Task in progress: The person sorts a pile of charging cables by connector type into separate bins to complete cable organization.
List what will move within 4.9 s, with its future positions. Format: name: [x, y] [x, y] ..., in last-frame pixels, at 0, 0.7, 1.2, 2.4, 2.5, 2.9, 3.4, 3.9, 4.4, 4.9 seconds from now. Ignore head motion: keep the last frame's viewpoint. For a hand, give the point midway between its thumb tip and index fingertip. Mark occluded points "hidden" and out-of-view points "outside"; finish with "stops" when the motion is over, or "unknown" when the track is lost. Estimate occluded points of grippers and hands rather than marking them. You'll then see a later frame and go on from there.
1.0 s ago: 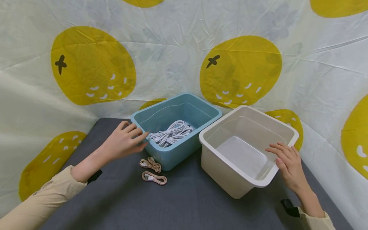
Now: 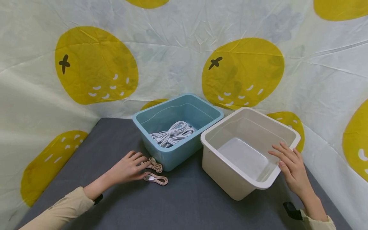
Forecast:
coiled pink charging cable: [156, 179] [156, 179] [155, 179] [153, 174] [153, 173] [153, 167] [156, 157] [173, 145] [198, 136] [211, 136]
left hand: [152, 170] [157, 179] [156, 178] [149, 174] [149, 173] [148, 167] [149, 156] [164, 141] [189, 132] [203, 131]

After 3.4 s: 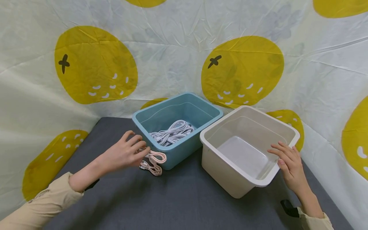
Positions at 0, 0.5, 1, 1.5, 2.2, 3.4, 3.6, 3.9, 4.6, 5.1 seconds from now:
coiled pink charging cable: [155, 156] [171, 144] [195, 134] [208, 135] [217, 134] [245, 128] [244, 128] [245, 160] stops
left hand: [149, 155] [163, 140] [188, 131] [202, 130] [211, 128] [242, 123] [244, 124] [247, 123] [236, 124] [217, 125]

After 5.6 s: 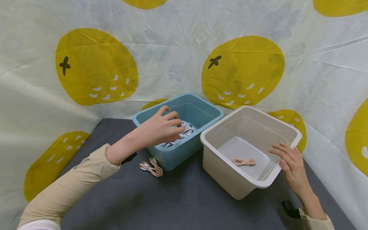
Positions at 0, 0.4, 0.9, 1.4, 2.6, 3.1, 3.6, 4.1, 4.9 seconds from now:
left hand: [184, 134] [170, 145] [157, 160] [149, 171] [151, 173] [152, 170] [151, 171] [147, 171] [141, 168]

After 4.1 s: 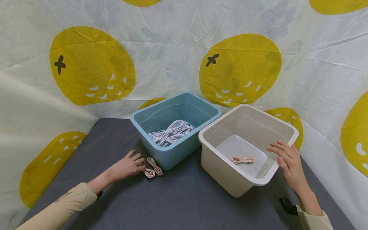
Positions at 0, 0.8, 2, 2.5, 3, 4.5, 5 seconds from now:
coiled pink charging cable: [147, 171] [142, 167] [141, 144] [160, 135] [184, 127] [233, 130] [245, 132]
left hand: [146, 170] [139, 168] [135, 142] [156, 131] [182, 121] [231, 124] [243, 126]

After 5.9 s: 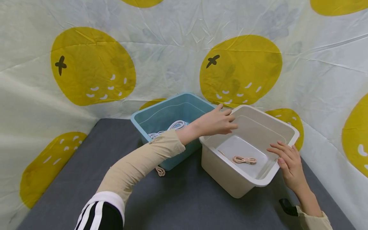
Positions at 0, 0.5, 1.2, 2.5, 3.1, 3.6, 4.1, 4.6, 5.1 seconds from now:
coiled pink charging cable: [159, 170] [159, 170] [159, 170] [159, 170] [157, 170] [154, 174] [154, 175] [151, 174] [143, 171]
left hand: [237, 129] [215, 130] [168, 139] [157, 174] [158, 173] [157, 176] [157, 176] [154, 174] [146, 171]

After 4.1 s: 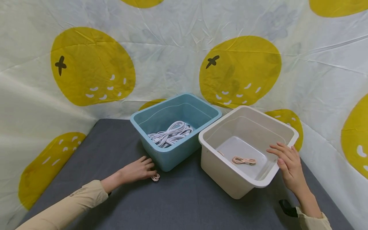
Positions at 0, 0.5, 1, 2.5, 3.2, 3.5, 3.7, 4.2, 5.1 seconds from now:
coiled pink charging cable: [154, 175] [152, 173] [144, 170] [158, 138] [200, 129] [216, 132] [226, 134] [243, 132] [234, 155]
left hand: [156, 177] [154, 175] [145, 171] [157, 136] [201, 127] [217, 128] [228, 131] [246, 129] [253, 122]

